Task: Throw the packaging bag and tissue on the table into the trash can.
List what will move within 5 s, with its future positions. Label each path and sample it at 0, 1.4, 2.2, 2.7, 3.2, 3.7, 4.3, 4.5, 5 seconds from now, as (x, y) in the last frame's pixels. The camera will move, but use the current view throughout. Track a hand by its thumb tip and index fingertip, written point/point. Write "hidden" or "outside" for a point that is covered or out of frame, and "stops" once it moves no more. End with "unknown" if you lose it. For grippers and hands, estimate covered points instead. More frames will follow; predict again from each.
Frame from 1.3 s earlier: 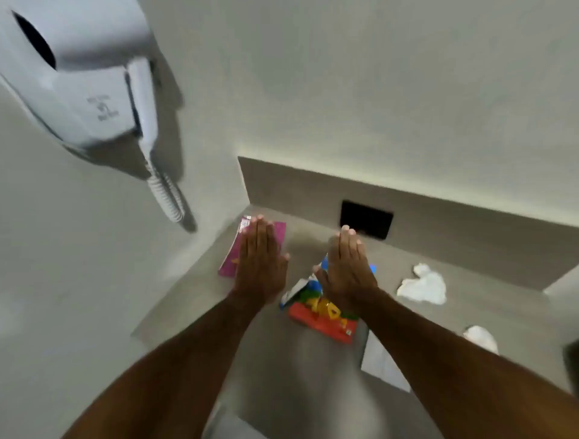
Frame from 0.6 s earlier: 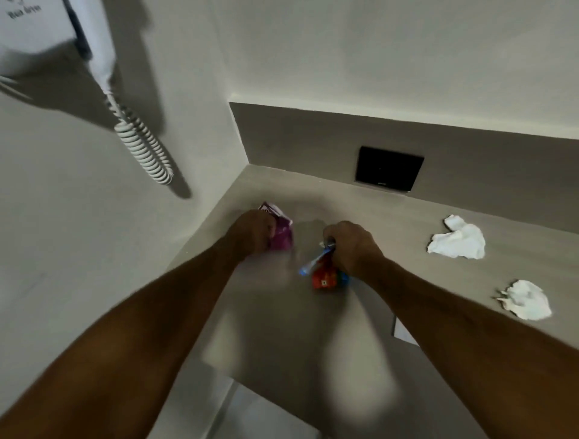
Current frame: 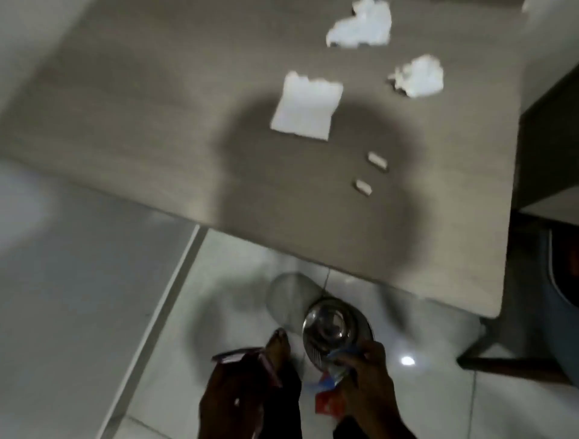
magenta packaging bag: (249, 364) (333, 326) stops
red and blue snack bag: (332, 387) (341, 332) stops
square white tissue: (307, 107) (307, 107) (314, 106) (266, 127) (317, 348) (318, 329) stops
large crumpled white tissue: (362, 26) (362, 26) (362, 26) (310, 31) (343, 343) hidden hidden hidden hidden
small crumpled white tissue: (419, 76) (419, 76) (391, 69) (328, 60) hidden hidden hidden hidden hidden
left hand: (267, 362)/(269, 346) (178, 249)/(191, 197) (316, 107)/(314, 94) (256, 127)/(259, 104) (326, 362)/(320, 356) (319, 339)/(320, 325) (356, 184)/(355, 161) (359, 193)/(341, 198) (348, 190)/(341, 190)
right hand: (334, 374)/(328, 357) (317, 311)/(311, 258) (400, 55)/(402, 60) (345, 51)/(346, 42) (350, 345)/(351, 357) (348, 346)/(332, 323) (386, 138)/(377, 126) (382, 144)/(371, 153) (394, 161)/(388, 162)

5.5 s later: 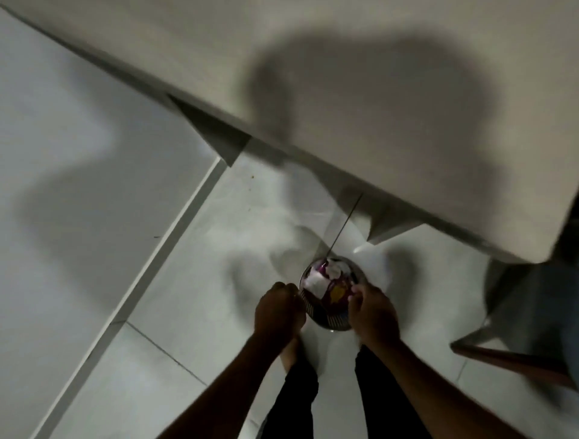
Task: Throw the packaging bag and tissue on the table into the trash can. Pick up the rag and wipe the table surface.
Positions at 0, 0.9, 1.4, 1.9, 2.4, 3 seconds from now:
coral red rag: outside outside outside outside outside (391, 325)
left hand: (296, 302)/(297, 300) (241, 234)/(193, 165) outside outside outside (306, 305)/(273, 290)
right hand: (352, 298)/(353, 292) (335, 325)/(330, 268) outside outside outside (390, 301)/(397, 300)

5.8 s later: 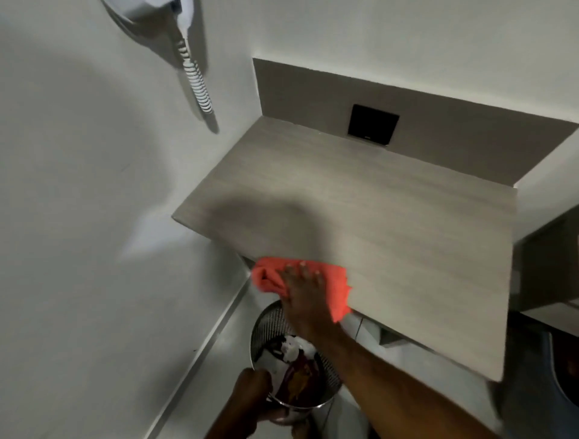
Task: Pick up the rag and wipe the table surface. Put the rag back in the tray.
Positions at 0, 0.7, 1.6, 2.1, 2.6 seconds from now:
coral red rag: (303, 283) (232, 317) (377, 402) (408, 397) (555, 338)
round metal mesh trash can: (295, 360) (271, 355) (361, 407) hidden hidden
left hand: (271, 385)/(272, 382) (248, 363)/(252, 370) (353, 420)/(353, 421) (423, 386)/(411, 392) (554, 338)/outside
right hand: (289, 292)/(289, 269) (237, 312)/(224, 296) (387, 412)/(378, 385) outside/(404, 398) (526, 361)/outside

